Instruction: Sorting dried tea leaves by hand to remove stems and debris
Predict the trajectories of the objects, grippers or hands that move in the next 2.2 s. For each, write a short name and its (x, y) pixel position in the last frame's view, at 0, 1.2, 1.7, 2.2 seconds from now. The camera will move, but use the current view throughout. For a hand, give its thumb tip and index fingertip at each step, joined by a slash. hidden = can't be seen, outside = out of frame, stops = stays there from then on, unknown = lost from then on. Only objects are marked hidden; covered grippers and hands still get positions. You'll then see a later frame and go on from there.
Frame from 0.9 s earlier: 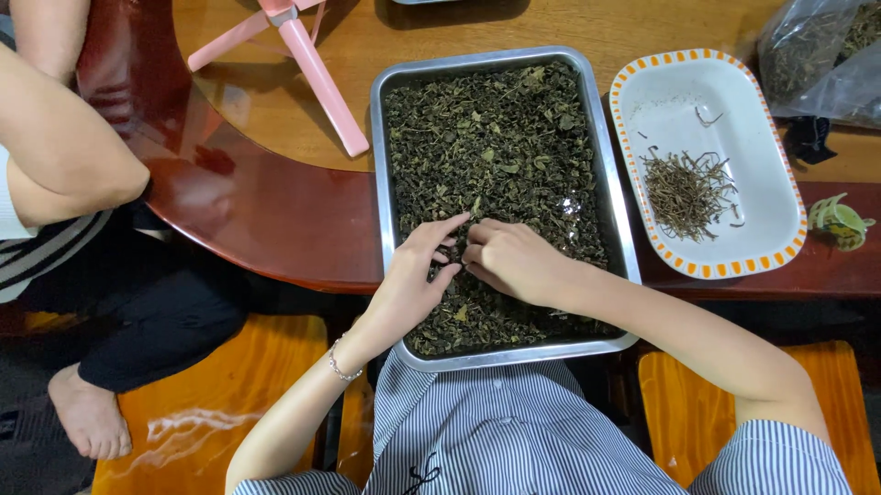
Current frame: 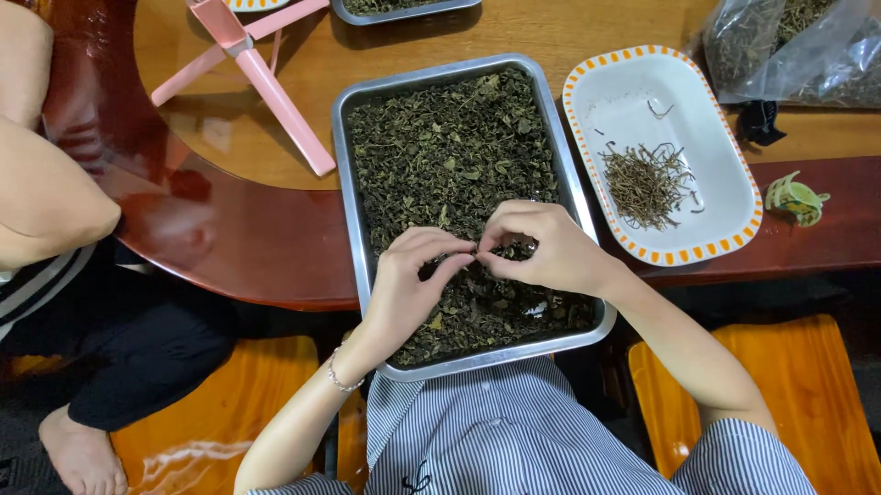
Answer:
left hand: (469, 256)/(472, 246) (473, 309)/(463, 245) (478, 300)/(465, 231) (474, 243)/(453, 171)
right hand: (478, 261)/(482, 253) (627, 210)/(619, 210) (605, 182)/(591, 159) (497, 160)/(478, 144)

